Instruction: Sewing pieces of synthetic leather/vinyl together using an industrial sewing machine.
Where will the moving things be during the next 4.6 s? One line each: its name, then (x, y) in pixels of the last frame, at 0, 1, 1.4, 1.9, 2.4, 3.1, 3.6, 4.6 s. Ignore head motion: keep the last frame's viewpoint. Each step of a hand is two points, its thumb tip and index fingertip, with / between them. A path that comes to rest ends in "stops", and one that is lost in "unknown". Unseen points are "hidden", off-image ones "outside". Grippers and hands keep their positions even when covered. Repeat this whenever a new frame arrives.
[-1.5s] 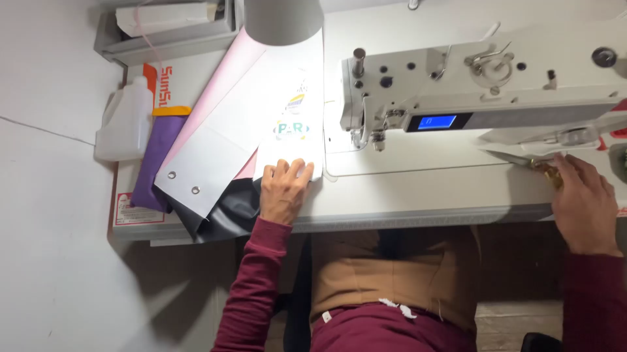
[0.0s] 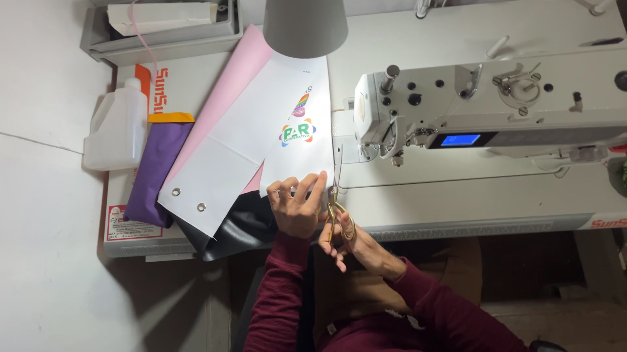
gold-handled scissors: (335, 203) (489, 194) (487, 170) (496, 184) stops
white, pink and black vinyl piece: (260, 152) (267, 156) (276, 173) (255, 280) outside (381, 337) outside outside
left hand: (320, 178)/(325, 175) (302, 190)/(272, 176) (311, 219)/(294, 206) (215, 331)/(189, 340) outside outside/(324, 350) outside outside
right hand: (347, 208)/(322, 213) (479, 223)/(501, 216) (490, 207)/(488, 190) (382, 296)/(373, 277) outside outside outside outside

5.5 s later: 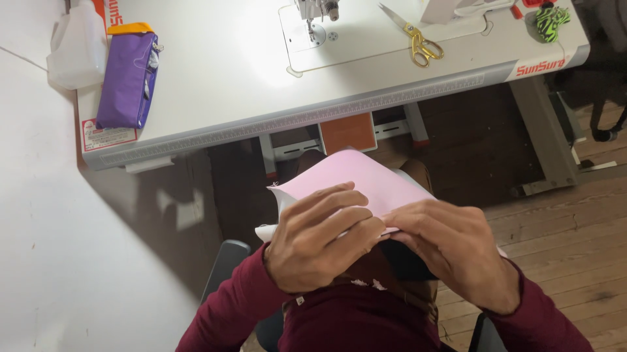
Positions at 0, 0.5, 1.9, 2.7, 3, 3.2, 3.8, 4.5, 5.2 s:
white, pink and black vinyl piece: (367, 191) (361, 190) (251, 121) (260, 100) (260, 87) (261, 89) (262, 88) (263, 100) (262, 88)
left hand: (381, 231)/(376, 227) (379, 238)/(376, 227) (294, 42)/(288, 40) (303, 48)/(289, 48) (307, 37)/(299, 35) (307, 35)/(300, 37) (306, 40)/(298, 32) (299, 48)/(291, 52) (306, 36)/(302, 36)
right hand: (390, 242)/(385, 226) (390, 242)/(396, 234) (302, 62)/(306, 47) (304, 58)/(304, 51) stops

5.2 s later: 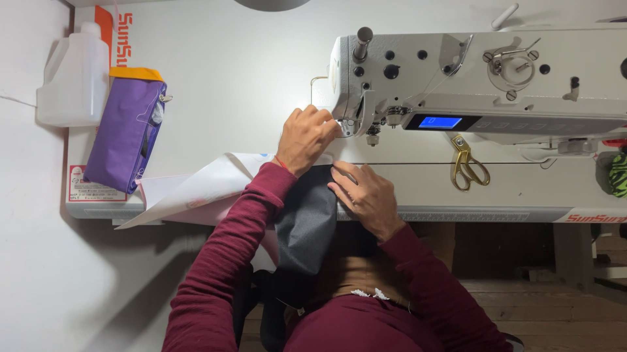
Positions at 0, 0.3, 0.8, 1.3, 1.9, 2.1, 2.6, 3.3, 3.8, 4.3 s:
white, pink and black vinyl piece: (276, 207) (278, 207) (267, 199) (264, 189) (264, 187) (265, 186) (264, 184) (264, 175) (266, 178) (271, 181)
left hand: (337, 128)/(333, 128) (316, 105)/(321, 102) (320, 177)/(331, 157) (322, 162)/(337, 139) (321, 152)/(338, 130) (319, 151)/(337, 129) (320, 150)/(338, 129) (266, 201)/(273, 188) (290, 190)/(269, 198) (287, 236)/(291, 222)
right hand: (332, 178)/(333, 168) (333, 177)/(335, 167) (336, 170)/(339, 158) (336, 165)/(340, 153) (333, 161)/(338, 144) (332, 162)/(338, 144) (331, 163)/(336, 144) (337, 174)/(343, 159) (335, 177)/(346, 155) (334, 186)/(346, 160)

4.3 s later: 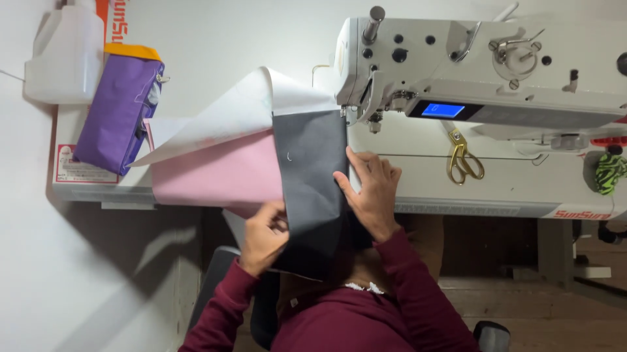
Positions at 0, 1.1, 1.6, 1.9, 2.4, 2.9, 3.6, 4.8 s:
left hand: (283, 224)/(288, 210) (275, 193)/(283, 189) (271, 190)/(281, 186) (279, 170)/(293, 165) (272, 156)/(291, 149) (322, 143)/(343, 130) (318, 145)/(340, 135) (321, 152)/(336, 137)

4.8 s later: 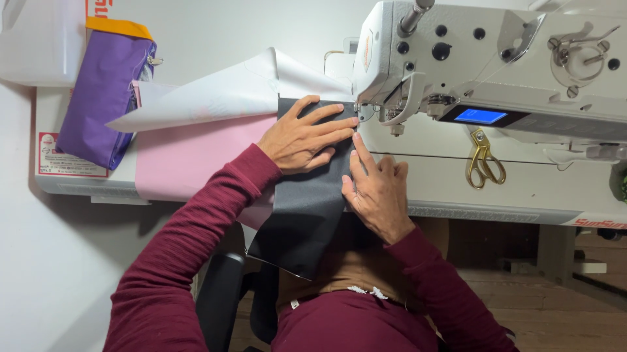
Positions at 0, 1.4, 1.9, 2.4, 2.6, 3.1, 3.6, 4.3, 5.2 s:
left hand: (331, 147)/(348, 131) (347, 176)/(353, 130) (348, 176)/(356, 129) (347, 178)/(355, 129) (347, 178)/(354, 128) (348, 170)/(354, 127) (344, 157)/(352, 125) (343, 148)/(352, 117) (265, 206)/(267, 213)
right hand: (347, 172)/(354, 150) (491, 159)/(518, 142) (516, 168)/(527, 153) (508, 169)/(552, 152) (493, 175)/(542, 155) (360, 174)/(371, 150) (340, 163)/(349, 142) (344, 153)/(351, 134) (334, 199)/(347, 171)

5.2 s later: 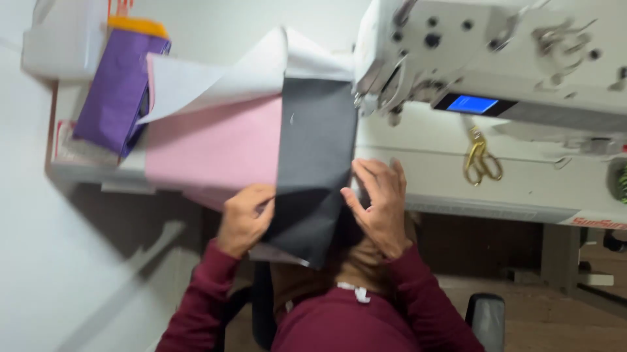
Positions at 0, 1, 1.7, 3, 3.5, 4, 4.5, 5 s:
white, pink and black vinyl piece: (269, 147) (273, 157) (269, 157) (270, 162) (265, 161) (266, 161) (265, 156) (265, 151)
left hand: (273, 200)/(275, 207) (292, 210)/(302, 200) (259, 182)/(267, 173) (334, 156)/(356, 140) (331, 158)/(352, 145) (330, 160)/(352, 144) (329, 164)/(351, 137) (329, 152)/(352, 133)
right hand: (340, 191)/(353, 165) (358, 205)/(370, 175) (341, 187)/(346, 162) (344, 192)/(348, 167) (344, 195)/(349, 169) (341, 195)/(351, 168) (341, 190)/(352, 162) (341, 184)/(353, 156)

